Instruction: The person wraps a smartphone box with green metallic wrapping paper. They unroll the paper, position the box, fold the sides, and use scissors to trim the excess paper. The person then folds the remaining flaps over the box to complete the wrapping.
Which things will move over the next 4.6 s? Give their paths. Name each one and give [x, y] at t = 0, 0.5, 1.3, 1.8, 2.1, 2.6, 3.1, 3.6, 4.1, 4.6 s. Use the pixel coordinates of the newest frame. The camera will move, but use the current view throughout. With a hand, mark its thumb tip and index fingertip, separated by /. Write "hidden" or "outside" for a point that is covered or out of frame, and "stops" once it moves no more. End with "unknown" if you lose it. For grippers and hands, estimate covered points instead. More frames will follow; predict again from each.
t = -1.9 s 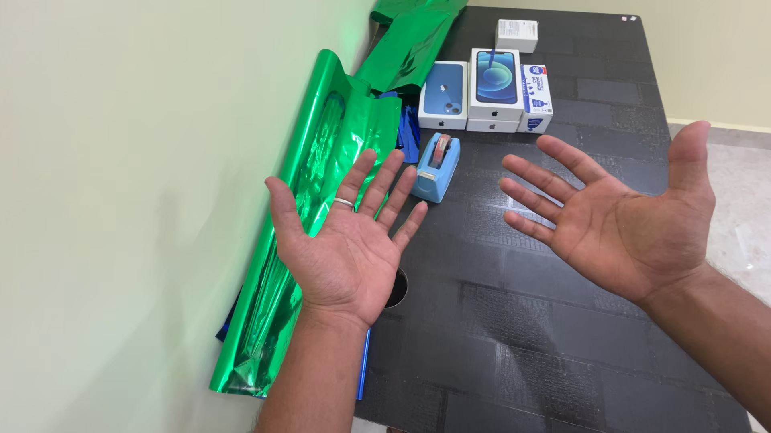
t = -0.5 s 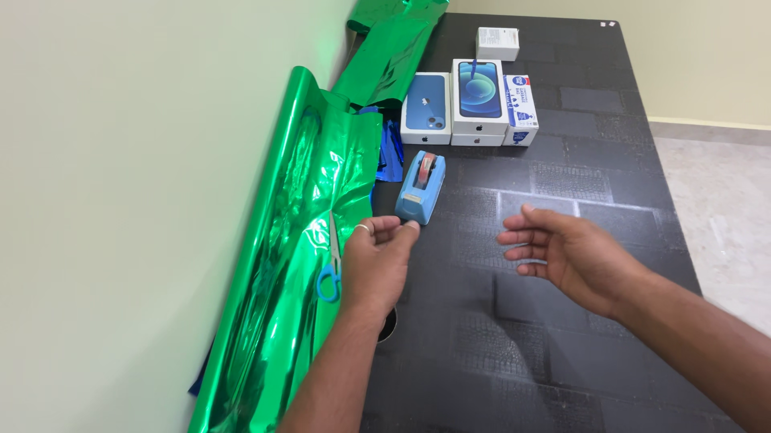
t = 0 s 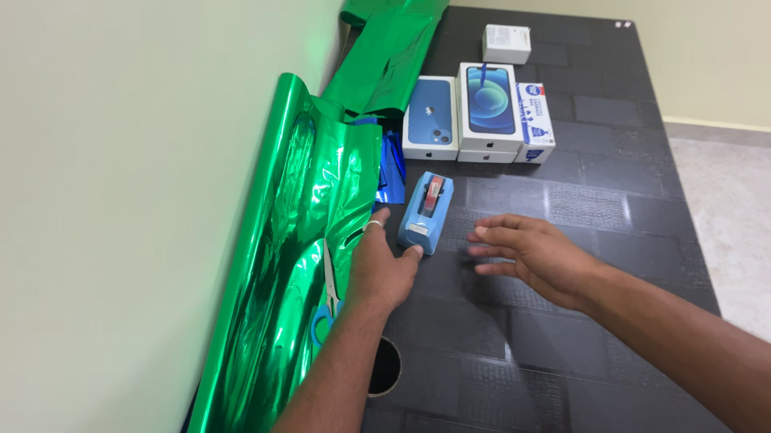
light blue tape dispenser: [425, 213] [423, 193] [505, 193] [583, 189] [585, 189] [588, 207] stops
white iPhone box with blue-green screen picture: [489, 105] [489, 105] [489, 105] [489, 105] [489, 105] [489, 105] [489, 105] [469, 103] [476, 204] [478, 335]
left hand: [418, 250]/[381, 210] [419, 226]/[399, 190] [507, 227]/[485, 192] [594, 218]/[571, 182] [596, 219]/[575, 183] [591, 213]/[564, 176] [475, 143]/[442, 119] [464, 152]/[435, 136] [452, 247]/[436, 239] [453, 376]/[438, 358]
right hand: [485, 228]/[477, 227] [433, 224]/[449, 187] [516, 230]/[524, 188] [605, 223]/[606, 185] [610, 224]/[612, 185] [627, 204]/[628, 171] [516, 135]/[526, 109] [501, 143]/[510, 120] [516, 248]/[513, 237] [516, 360]/[513, 343]

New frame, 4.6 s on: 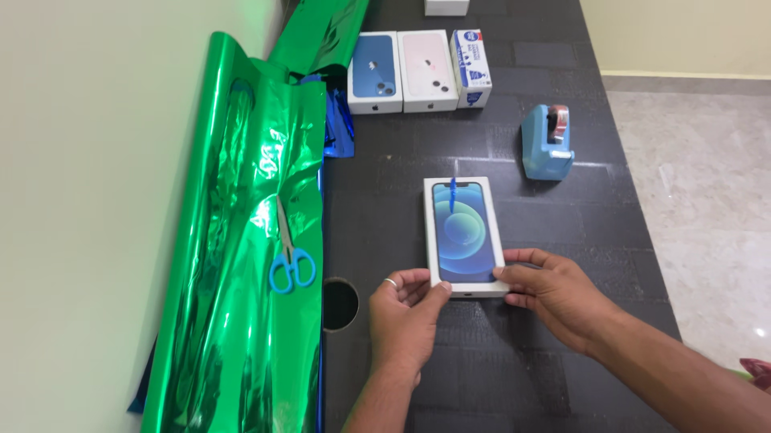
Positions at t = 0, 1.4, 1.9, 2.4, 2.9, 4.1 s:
white iPhone box with blue-green screen picture: [464, 236] [461, 262] stops
blue-handled scissors: [288, 248] [305, 245] [398, 206] [543, 228] [567, 229] [567, 259]
left hand: [446, 285]/[431, 275] [308, 265]/[292, 260] [402, 234]/[385, 232] [468, 265]/[458, 253] [388, 294]/[374, 275] [476, 317]/[429, 265]
right hand: [501, 268]/[498, 260] [466, 243]/[464, 246] [473, 223]/[458, 226] [522, 233]/[539, 245] [554, 240]/[583, 234] [461, 281]/[506, 228]

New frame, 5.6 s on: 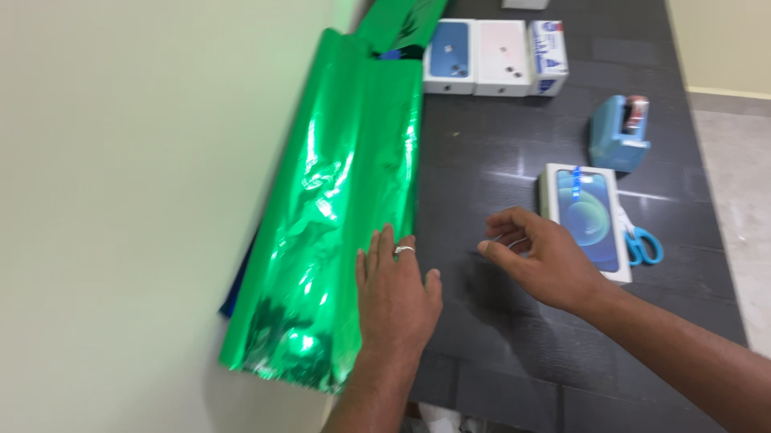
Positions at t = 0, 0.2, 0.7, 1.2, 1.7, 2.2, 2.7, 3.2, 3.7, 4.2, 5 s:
roll of green metallic wrapping paper: [334, 210] [334, 210] [336, 215] [330, 211] [345, 210] [380, 224] [404, 227] [445, 223] [461, 224] stops
left hand: [432, 274]/[407, 236] [425, 287]/[398, 248] [403, 292]/[374, 245] [362, 254]/[349, 240] [385, 227]/[381, 225] [459, 245]/[454, 240] [465, 257]/[459, 245] [386, 212]/[359, 190] [402, 219]/[351, 184] [378, 182]/[360, 193] [387, 210]/[384, 208]
right hand: [486, 248]/[494, 226] [433, 244]/[436, 238] [412, 242]/[409, 243] [407, 231]/[408, 240] [425, 213]/[420, 219] [500, 175]/[442, 212] [505, 197]/[508, 195] [557, 211]/[579, 146] [542, 227]/[569, 163] [482, 274]/[509, 216] [503, 280]/[531, 216]

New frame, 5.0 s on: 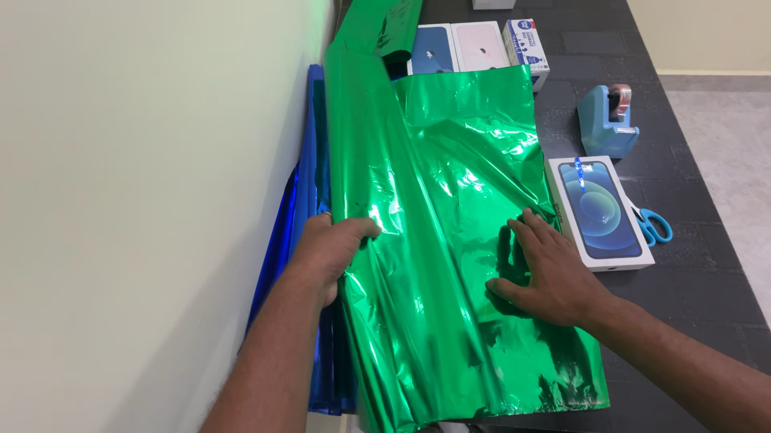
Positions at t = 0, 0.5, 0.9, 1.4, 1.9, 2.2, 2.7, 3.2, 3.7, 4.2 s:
white iPhone box with blue-green screen picture: [600, 212] [600, 212] [600, 212] [580, 210] [597, 199] [539, 222] [526, 227] [527, 231] [524, 236] [529, 227]
roll of green metallic wrapping paper: [448, 241] [434, 245] [423, 242] [415, 235] stops
left hand: [375, 228]/[371, 225] [337, 234]/[278, 198] [421, 244]/[379, 175] [493, 318]/[468, 240] [494, 317]/[473, 236] [504, 315]/[479, 232] [514, 315]/[478, 233] [521, 320]/[467, 233] [514, 269]/[469, 232] [515, 255]/[474, 224]
right hand: [497, 286]/[516, 218] [501, 284]/[522, 221] [498, 285]/[527, 224] [556, 244]/[622, 216] [579, 230]/[641, 192] [523, 254]/[574, 211] [507, 265]/[565, 212] [541, 245]/[551, 241] [552, 217]/[543, 240] [551, 211]/[545, 225]

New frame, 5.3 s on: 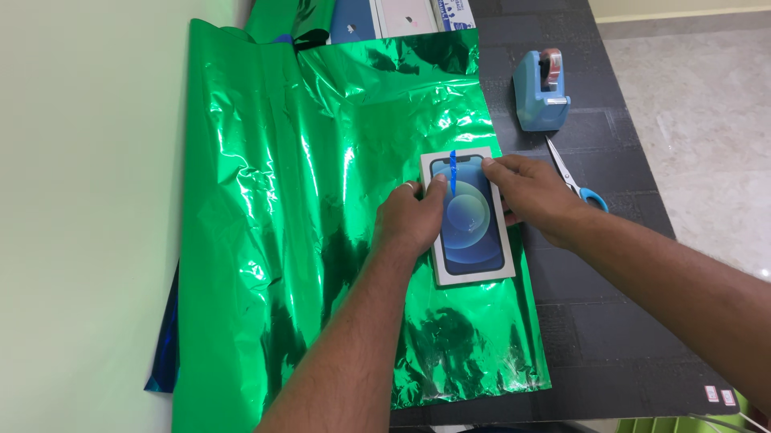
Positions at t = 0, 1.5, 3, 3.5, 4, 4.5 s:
white iPhone box with blue-green screen picture: [466, 216] [477, 207] [487, 213] [489, 181] [492, 178] [499, 209]
left hand: [440, 178]/[424, 193] [501, 242]/[477, 195] [492, 253]/[446, 201] [461, 267]/[441, 207] [466, 283]/[443, 210] [468, 292]/[439, 211]
right hand: [487, 162]/[480, 175] [526, 254]/[517, 218] [543, 257]/[537, 207] [539, 248]/[531, 199] [521, 246]/[503, 200] [534, 276]/[520, 243]

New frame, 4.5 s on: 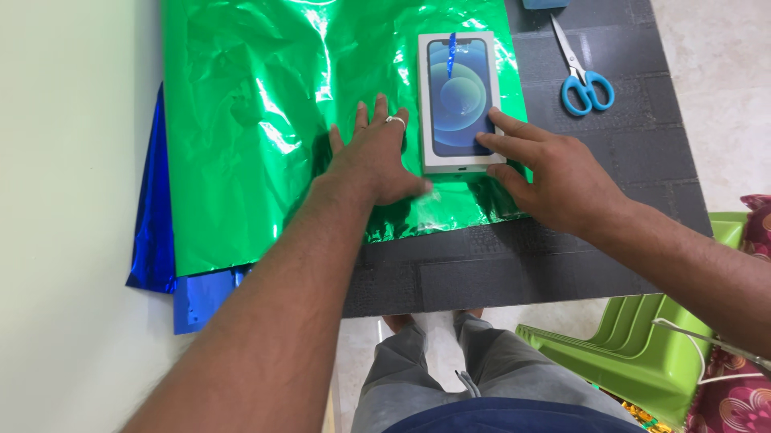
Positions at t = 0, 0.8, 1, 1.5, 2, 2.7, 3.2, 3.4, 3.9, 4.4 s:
white iPhone box with blue-green screen picture: [460, 102] [439, 102] [434, 107] [440, 110] [450, 109] [456, 114] [457, 120] [458, 120] [453, 125] [456, 127]
roll of green metallic wrapping paper: [337, 102] [337, 102] [337, 102] [358, 84] [363, 83] [363, 83] [363, 83] [363, 83] [359, 89] [369, 85]
left hand: [424, 195]/[399, 109] [479, 180]/[457, 87] [474, 186]/[454, 93] [461, 145]/[402, 86] [458, 144]/[397, 77] [399, 168]/[397, 106] [398, 152]/[398, 92] [448, 108]/[406, 88] [443, 141]/[410, 129] [407, 167]/[413, 130]
right hand: [490, 173]/[477, 138] [521, 161]/[509, 109] [525, 160]/[514, 106] [515, 126]/[536, 128] [496, 134]/[512, 64] [460, 190]/[464, 125] [471, 198]/[471, 127] [529, 123]/[566, 83] [514, 149]/[540, 143] [522, 131]/[527, 132]

